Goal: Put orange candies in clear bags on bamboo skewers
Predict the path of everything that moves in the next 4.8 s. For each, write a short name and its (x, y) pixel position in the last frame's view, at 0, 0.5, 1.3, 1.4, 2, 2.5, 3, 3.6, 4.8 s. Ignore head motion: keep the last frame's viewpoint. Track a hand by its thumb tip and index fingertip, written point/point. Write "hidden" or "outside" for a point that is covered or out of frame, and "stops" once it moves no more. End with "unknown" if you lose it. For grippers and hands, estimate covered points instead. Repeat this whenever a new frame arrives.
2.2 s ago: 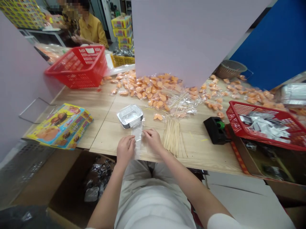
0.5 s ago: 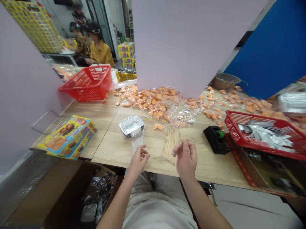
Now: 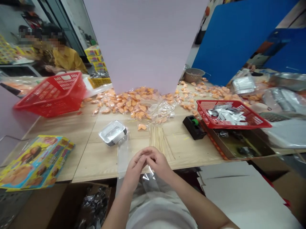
clear plastic bag: (150, 177) (146, 182) (143, 171) (142, 172) (144, 180) (144, 177) (150, 175) (155, 178) (149, 177)
small bunch of bamboo skewers: hidden hidden hidden hidden (168, 143) (173, 145) (177, 140) (178, 136) (178, 137)
left hand: (144, 156)/(148, 150) (146, 154)/(142, 154) (143, 154)/(143, 152) (146, 154)/(143, 152) (148, 157)/(146, 155) (148, 156)/(149, 155) (154, 157)/(151, 154) (156, 159)/(152, 155) (155, 160)/(153, 158)
right hand: (145, 158)/(142, 152) (143, 167)/(145, 162) (154, 156)/(154, 157) (165, 142)/(166, 142) (167, 145)/(169, 147) (170, 141)/(170, 142) (176, 136)/(173, 137) stops

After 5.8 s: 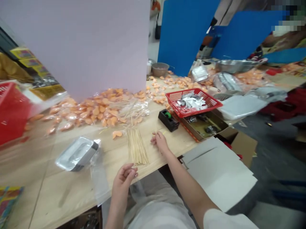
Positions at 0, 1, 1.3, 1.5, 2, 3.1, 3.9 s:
clear plastic bag: (137, 188) (133, 187) (138, 189) (137, 189) (131, 191) (135, 192) (135, 193)
small bunch of bamboo skewers: (157, 134) (158, 132) (158, 136) (158, 134) (155, 132) (163, 134) (140, 158)
left hand: (135, 169)/(133, 165) (133, 170)/(131, 166) (137, 172)/(134, 168) (138, 171)/(134, 167) (135, 171)/(133, 166) (141, 174)/(139, 167) (140, 174)/(139, 169)
right hand: (156, 134)/(154, 134) (156, 134)/(156, 135) (156, 134)/(157, 135) (156, 134)/(158, 136) (149, 136)/(150, 136) (157, 133)/(152, 141) (135, 156)/(137, 163)

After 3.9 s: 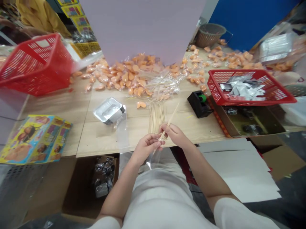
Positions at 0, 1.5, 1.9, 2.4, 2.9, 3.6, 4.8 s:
small bunch of bamboo skewers: (166, 129) (152, 152) (153, 152) (153, 156) (152, 153) (153, 155) (151, 160)
left hand: (162, 142)/(160, 138) (155, 138)/(159, 136) (156, 142)/(160, 143) (161, 138)/(161, 140) (154, 134)/(155, 135) (157, 140)/(155, 133) (158, 137)/(161, 141)
right hand: (163, 125)/(161, 133) (157, 136)/(153, 134) (161, 137)/(159, 140) (179, 132)/(177, 133) (189, 162)/(189, 161) (159, 135)/(158, 135) (167, 137)/(157, 133)

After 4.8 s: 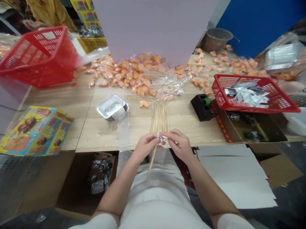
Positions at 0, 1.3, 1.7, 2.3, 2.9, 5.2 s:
clear plastic bag: (153, 158) (164, 88) hidden hidden hidden hidden
small bunch of bamboo skewers: (153, 160) (164, 88) hidden hidden hidden hidden
clear plastic bag: hidden hidden hidden (127, 135) (149, 154) (142, 135)
left hand: (161, 137)/(163, 141) (112, 127)/(107, 122) unknown
right hand: (170, 138)/(160, 133) (163, 95)/(160, 98) (153, 125)/(151, 124) (134, 128)/(134, 134) (147, 147)/(145, 151) (239, 53)/(232, 54)

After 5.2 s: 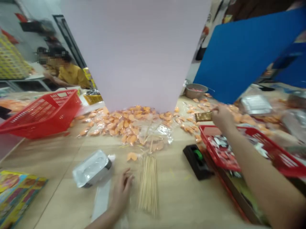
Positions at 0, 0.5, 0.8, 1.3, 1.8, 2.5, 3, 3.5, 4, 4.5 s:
clear plastic bag: (126, 200) (137, 202) (143, 193) (145, 178) (145, 178) (145, 178) (145, 178) (158, 177) (142, 184) (151, 192)
gold foil packet: (204, 116) (150, 227) (144, 192) (147, 182) (151, 187) (177, 226) outside (100, 226) (244, 162) (222, 180)
left hand: (130, 174)/(128, 168) (136, 181)/(135, 177) (143, 179)/(141, 173) (101, 188)/(108, 182) (129, 192)/(135, 178) (105, 180)/(105, 168) outside/(123, 215) (98, 219)/(104, 200) (231, 159)/(223, 138) (158, 196)/(164, 194)
right hand: (212, 112)/(208, 111) (147, 209)/(152, 203) (141, 179)/(144, 180) (148, 167)/(151, 173) (155, 169)/(157, 170) (179, 199)/(178, 200) (145, 203)/(143, 200) (163, 168)/(162, 167) (226, 169)/(217, 159) (223, 171)/(223, 174)

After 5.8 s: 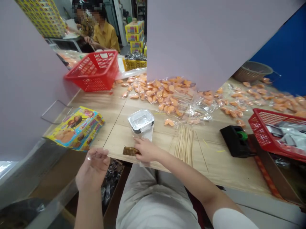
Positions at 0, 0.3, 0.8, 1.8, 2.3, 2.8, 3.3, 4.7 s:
clear plastic bag: (98, 170) (103, 160) (108, 148) (145, 148) (144, 145) (147, 149) stops
gold foil packet: (131, 151) (132, 146) (127, 144) (175, 142) (164, 129) (165, 127) (165, 128) (177, 172)
small aluminium foil tray: (142, 121) (142, 121) (142, 121) (142, 121) (142, 121) (145, 121) (140, 119) (150, 127)
left hand: (93, 154)/(93, 152) (111, 138)/(112, 136) (109, 139)/(109, 138) (151, 135)/(153, 133) (145, 133)/(146, 126) (147, 130)/(149, 129) (142, 131)/(144, 124) (180, 178)/(181, 169)
right hand: (137, 155)/(136, 151) (139, 151)/(138, 148) (133, 148)/(132, 144) (172, 146)/(169, 142) (163, 132)/(161, 131) (165, 130)/(162, 130) (164, 130)/(162, 130) (182, 174)/(182, 173)

